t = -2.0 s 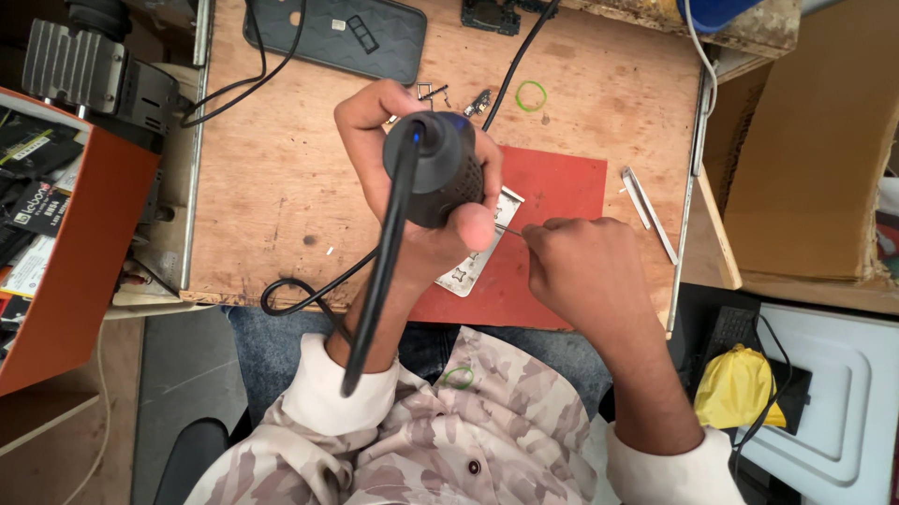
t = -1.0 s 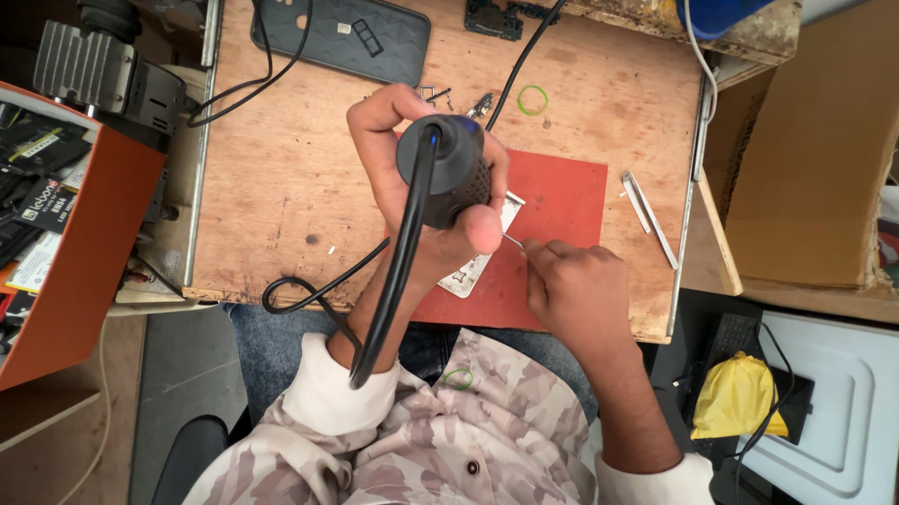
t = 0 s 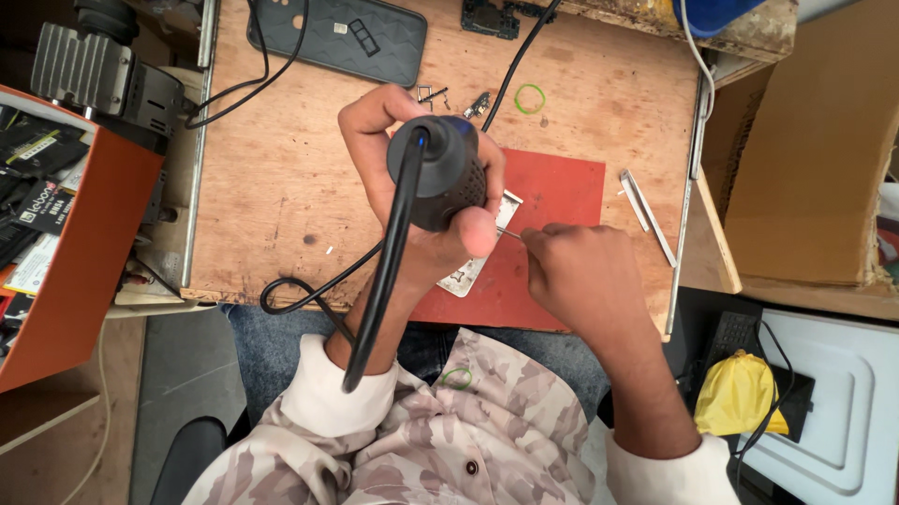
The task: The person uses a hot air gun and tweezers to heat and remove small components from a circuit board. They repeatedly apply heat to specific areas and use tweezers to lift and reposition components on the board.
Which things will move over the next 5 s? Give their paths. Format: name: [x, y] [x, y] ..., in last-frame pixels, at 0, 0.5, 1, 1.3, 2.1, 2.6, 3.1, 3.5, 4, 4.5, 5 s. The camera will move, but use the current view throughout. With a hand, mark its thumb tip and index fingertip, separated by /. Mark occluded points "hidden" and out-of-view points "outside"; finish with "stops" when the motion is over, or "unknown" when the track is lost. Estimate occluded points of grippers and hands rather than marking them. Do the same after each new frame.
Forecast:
black hot air gun: [440, 174] [465, 175] [461, 173] [450, 171] [453, 171] [452, 167] [411, 86] [397, 118] [400, 122] [449, 118] [454, 117]
left hand: [492, 247]/[420, 115] [517, 251]/[447, 126] [521, 244]/[440, 120] [504, 246]/[428, 120] [513, 241]/[429, 120] [538, 201]/[429, 116] [472, 197]/[466, 31] [487, 141]/[469, 139] [479, 158]/[465, 144] [510, 184]/[493, 144] [515, 190]/[501, 147]
right hand: [536, 249]/[530, 244] [536, 259]/[528, 244] [537, 258]/[529, 246] [536, 258]/[533, 251] [535, 258]/[535, 253] [535, 260]/[536, 254] [538, 263]/[540, 258] [538, 263]/[539, 257] [536, 266]/[536, 263] [537, 259]/[545, 261] [537, 261]/[536, 257]

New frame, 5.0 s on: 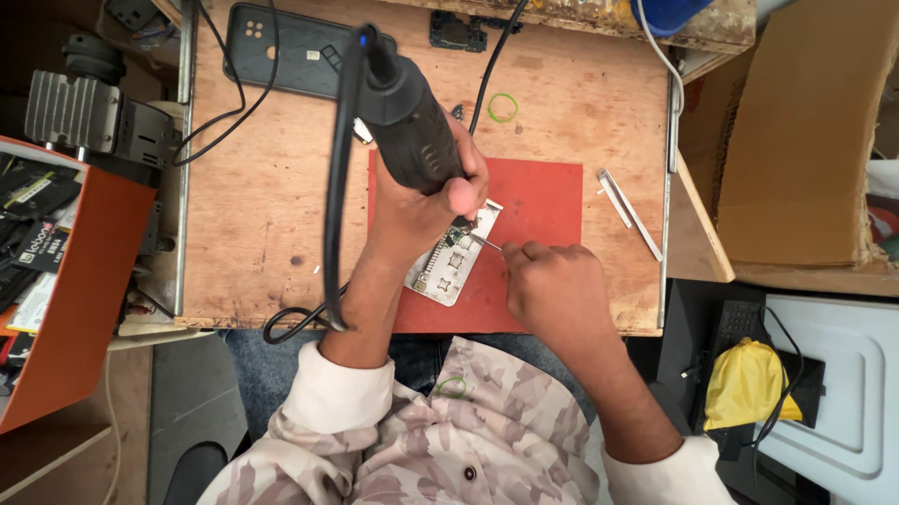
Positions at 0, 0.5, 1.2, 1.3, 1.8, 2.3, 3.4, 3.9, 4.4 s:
black hot air gun: [413, 135] [430, 137] [432, 139] [431, 141] [432, 139] [418, 136] [417, 138] [401, 134] [395, 131]
metal tweezers: [492, 245] [491, 246] [486, 235] [486, 237] [489, 246] [482, 235] [487, 247] [471, 231] [480, 236]
left hand: [474, 199]/[464, 159] [488, 208]/[472, 167] [489, 210]/[478, 176] [488, 210]/[478, 175] [487, 208]/[477, 175] [478, 205]/[465, 168] [465, 210]/[463, 177] [459, 205]/[453, 165] [447, 203]/[445, 160]
right hand: [518, 265]/[517, 261] [518, 268]/[517, 261] [520, 263]/[528, 269] [520, 266]/[528, 270] [519, 272]/[515, 259] [522, 255]/[526, 258] [517, 272]/[513, 260] [510, 248]/[511, 248] [517, 259]/[521, 262]

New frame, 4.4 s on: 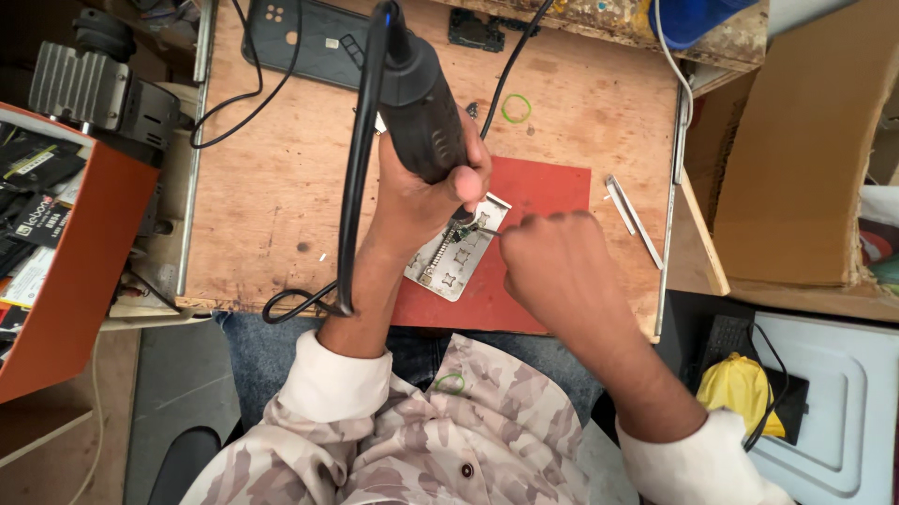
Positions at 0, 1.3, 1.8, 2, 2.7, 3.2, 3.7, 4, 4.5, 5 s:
black hot air gun: [423, 119] [393, 117] [378, 114] [380, 113] [404, 122] [407, 121] [401, 125] [374, 132] [380, 139] [329, 135]
metal tweezers: [492, 231] [477, 217] [483, 205] [487, 204] [503, 232] [513, 241] [539, 245] [555, 249] [560, 254] [505, 245]
tiny silver connector: hidden hidden hidden hidden hidden hidden [512, 228] [528, 235] [536, 235] [543, 230]
left hand: [473, 193]/[468, 152] [451, 189]/[448, 141] [433, 192]/[437, 138] [437, 190]/[436, 137] [461, 197]/[456, 147] [463, 198]/[459, 148] [460, 196]/[454, 149] [441, 207]/[450, 158] [456, 209]/[467, 167] [433, 179]/[421, 149]
right hand: [527, 256]/[531, 259] [515, 197]/[524, 216] [515, 184]/[521, 185] [523, 188]/[527, 192] [528, 245]/[516, 238] [517, 248]/[516, 243] [549, 254]/[550, 247] [569, 261]/[568, 248] [572, 266]/[572, 255] [514, 257]/[514, 242]

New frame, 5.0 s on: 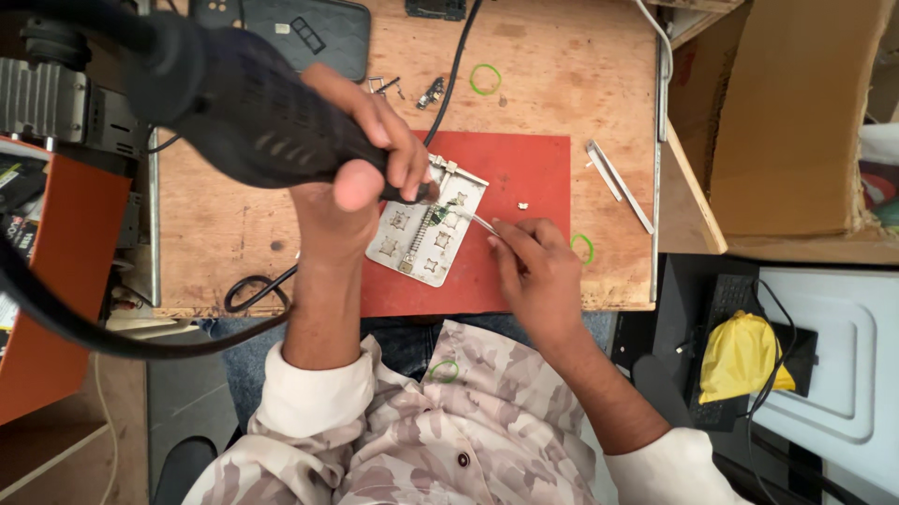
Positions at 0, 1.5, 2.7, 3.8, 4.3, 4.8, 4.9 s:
black hot air gun: [270, 123] [264, 121] [413, 203] outside stops
metal tweezers: [486, 226] [480, 230] [495, 237] [514, 95] [474, 221] [477, 214] [474, 212]
silver circuit board holder: [426, 220] [426, 220] [426, 220] [437, 219] [427, 201] stops
left hand: [377, 163]/[370, 130] [368, 188]/[372, 126] [430, 205]/[437, 176] [431, 265]/[413, 229] [432, 222]/[412, 187] [431, 209]/[411, 187] [431, 210]/[411, 188]
right hand: [496, 238]/[495, 222] [496, 242]/[494, 241] [489, 280]/[437, 254] [498, 107]/[520, 92] [485, 238]/[485, 223] [480, 225]/[482, 210] [481, 224]/[484, 210]

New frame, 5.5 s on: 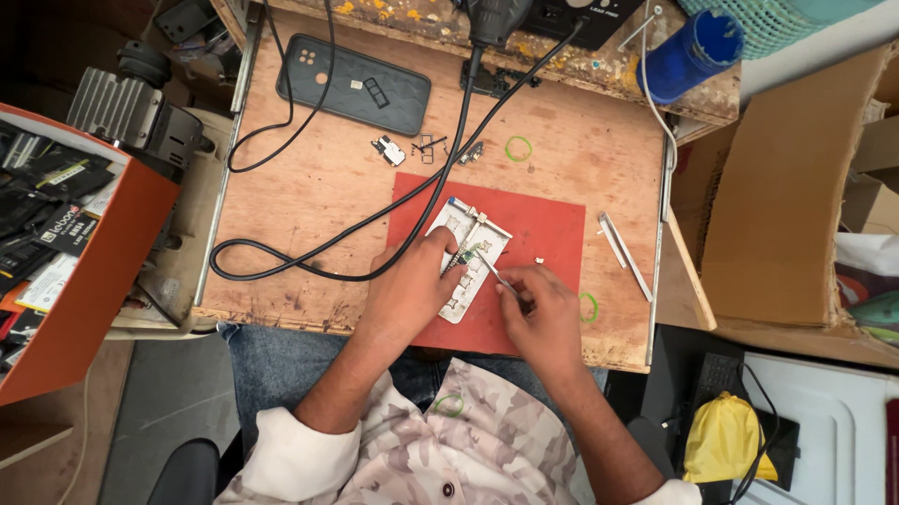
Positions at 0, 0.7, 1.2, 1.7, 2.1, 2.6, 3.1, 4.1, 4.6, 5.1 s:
metal tweezers: [500, 278] [524, 277] [527, 286] [529, 285] [525, 286] [531, 281] [531, 282] [558, 262] [579, 263] [597, 307]
silver circuit board holder: [462, 258] [462, 257] [476, 245] stops
small green circuit board: [468, 255] [499, 256] [511, 263] [510, 262] [505, 262] [512, 259] [516, 264] [514, 289] [520, 289] [527, 289]
tiny silver connector: [539, 260] [539, 260] [539, 260] [539, 260] [539, 260] [539, 260] [539, 260] [539, 260] [543, 286] [546, 315]
left hand: [463, 269]/[448, 248] [476, 281]/[453, 246] [490, 270]/[487, 273] [487, 269]/[481, 271] [484, 266]/[480, 268] [494, 269]/[486, 273] [496, 274]/[493, 274] [508, 293]/[487, 293] [521, 290]/[516, 277] [538, 316]/[546, 299]
right hand: [501, 287]/[505, 277] [524, 292]/[527, 284] [528, 307]/[531, 296] [532, 306]/[532, 295] [529, 307]/[526, 295] [533, 305]/[532, 289] [535, 301]/[530, 291] [549, 270]/[559, 264] [568, 268]/[560, 274] [562, 320]/[550, 324]

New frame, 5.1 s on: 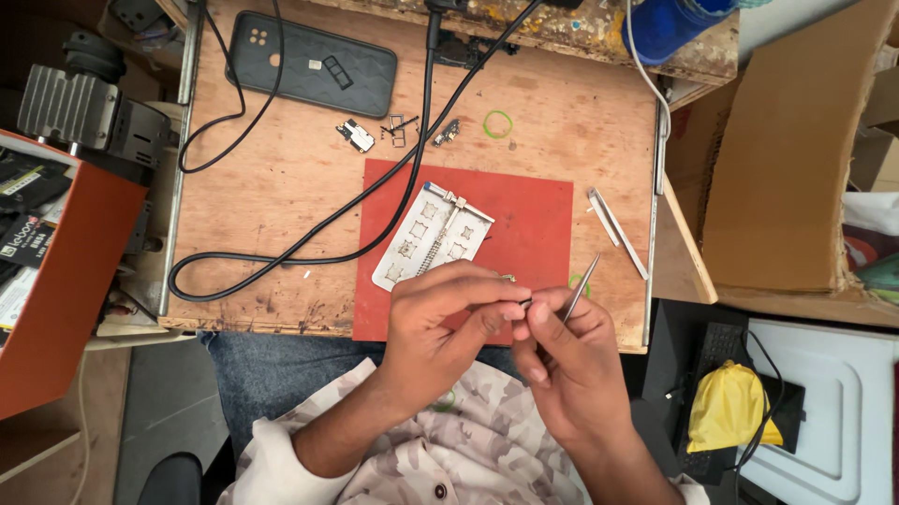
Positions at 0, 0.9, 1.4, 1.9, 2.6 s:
metal tweezers: [579, 290] [580, 231] [554, 247] stops
silver circuit board holder: [433, 243] [440, 245] [411, 229] stops
tiny silver connector: [525, 302] [524, 233] stops
left hand: [512, 306]/[518, 287] [441, 254]/[431, 236] [406, 235]/[400, 231] [413, 238]/[395, 243] [414, 239]/[395, 243]
right hand: [543, 305]/[530, 310] [565, 236]/[553, 246] [556, 254]/[558, 242] stops

